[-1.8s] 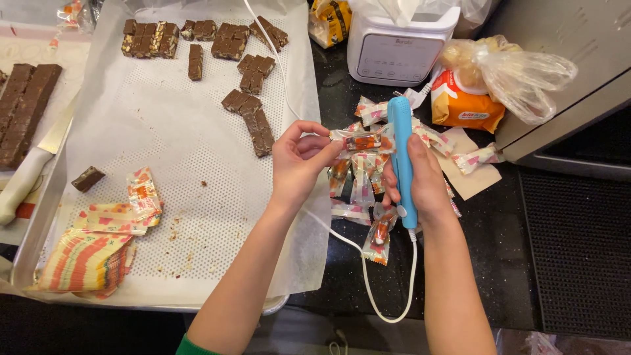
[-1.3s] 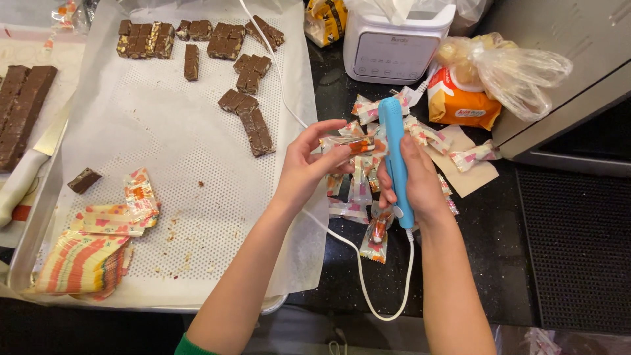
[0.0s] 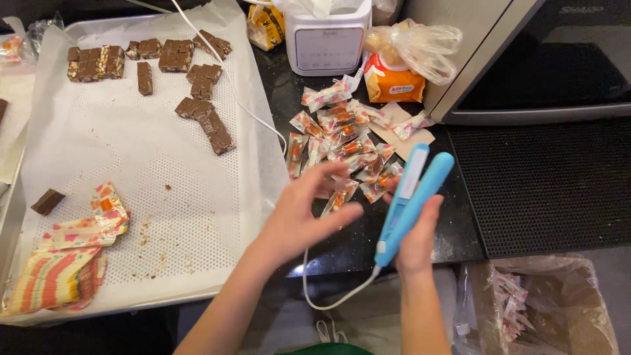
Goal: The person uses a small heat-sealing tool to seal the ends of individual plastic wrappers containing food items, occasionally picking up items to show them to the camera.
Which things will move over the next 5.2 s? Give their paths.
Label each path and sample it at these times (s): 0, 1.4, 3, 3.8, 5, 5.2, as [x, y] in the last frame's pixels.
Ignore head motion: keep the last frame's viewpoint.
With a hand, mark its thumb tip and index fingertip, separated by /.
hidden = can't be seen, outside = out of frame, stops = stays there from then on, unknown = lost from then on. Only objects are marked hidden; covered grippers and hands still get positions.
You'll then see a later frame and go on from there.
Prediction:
blue heat sealer: [409, 204] [273, 206] [256, 206] [230, 201] [233, 193] [231, 200]
handful of wrapped candies: [355, 153] [334, 144] hidden hidden hidden hidden
small bunch of wrapped candies: hidden [402, 193] [402, 193] [315, 182] [352, 147] [370, 142]
left hand: [361, 214]/[349, 170] [277, 233]/[296, 214] [262, 234]/[286, 213] [231, 229]/[263, 203] [240, 219]/[268, 200] [241, 227]/[269, 201]
right hand: [438, 198]/[400, 176] [320, 157]/[327, 140] [570, 262]/[592, 247] [338, 190]/[337, 167] [338, 172]/[357, 148] [353, 156]/[363, 136]

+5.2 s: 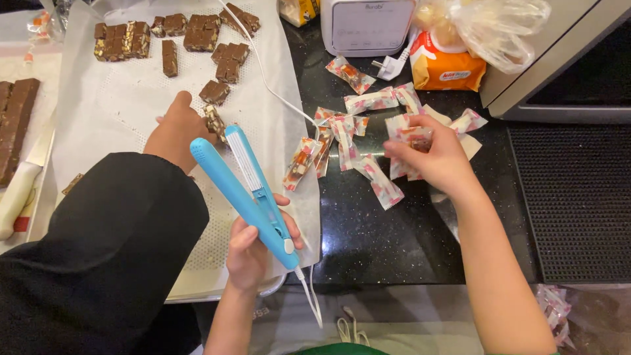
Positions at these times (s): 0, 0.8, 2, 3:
large bunch of wrapped candies: [350, 120] [344, 119] [354, 106] [351, 77]
left hand: [256, 234]/[288, 202] [257, 234]/[290, 203] [256, 233]/[290, 200] [254, 222]/[285, 201]
right hand: [385, 154]/[398, 130] [334, 139]/[345, 124] [343, 132]/[352, 107] [340, 94]/[354, 85]

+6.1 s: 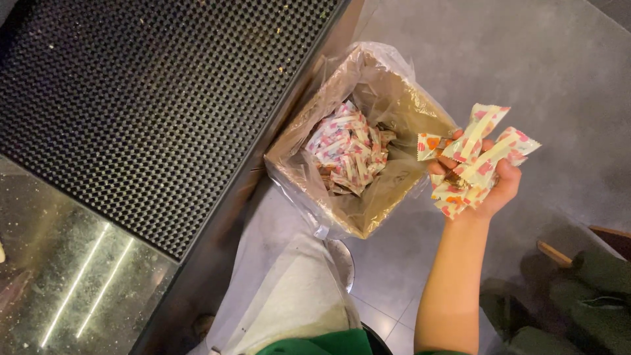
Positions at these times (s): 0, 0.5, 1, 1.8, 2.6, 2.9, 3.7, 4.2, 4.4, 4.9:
large bunch of wrapped candies: [473, 163] [460, 165] [318, 201] hidden hidden hidden hidden hidden hidden hidden
few pink and orange wrapped candies: outside outside outside [24, 175] outside outside outside outside hidden hidden
right hand: [499, 165]/[484, 152] [466, 162]/[453, 146] [339, 161]/[362, 140] [29, 189]/[48, 150] outside outside outside outside unknown

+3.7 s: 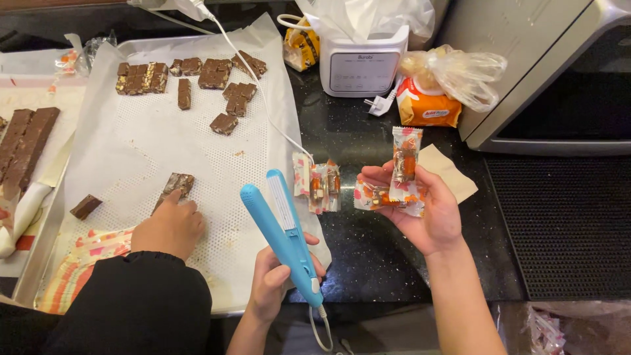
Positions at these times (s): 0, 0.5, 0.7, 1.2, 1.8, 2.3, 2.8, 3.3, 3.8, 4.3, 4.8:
blue heat sealer: [283, 237] [287, 236] [287, 236] [295, 237] [372, 227] [437, 205] [387, 120] [379, 141] [380, 145] [388, 141] [384, 141]
few pink and orange wrapped candies: [396, 179] [500, 218] hidden hidden hidden hidden hidden hidden hidden hidden hidden
candy in orange-printed wrapper: [332, 185] [332, 185] [332, 185] [332, 185] [332, 185] [335, 192] [320, 141] [329, 163] [328, 177] stops
left hand: [294, 269]/[316, 244] [298, 269]/[321, 246] [298, 268]/[323, 247] [303, 272]/[327, 247] [337, 254]/[349, 227] [325, 198]/[340, 186] [328, 153]/[312, 138] [343, 175]/[329, 157] [336, 167]/[335, 162] [335, 159]/[334, 163] [333, 161]/[334, 163]
right hand: [415, 167]/[387, 168] [529, 218]/[496, 205] unknown

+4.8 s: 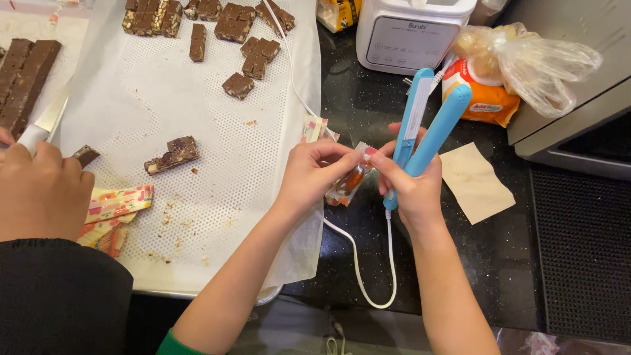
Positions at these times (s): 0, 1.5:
blue heat sealer: [426, 142] [400, 157]
candy in orange-printed wrapper: [350, 177] [352, 144]
left hand: [361, 157]/[361, 159] [336, 149]/[333, 121]
right hand: [371, 156]/[389, 130] [399, 143]/[386, 147]

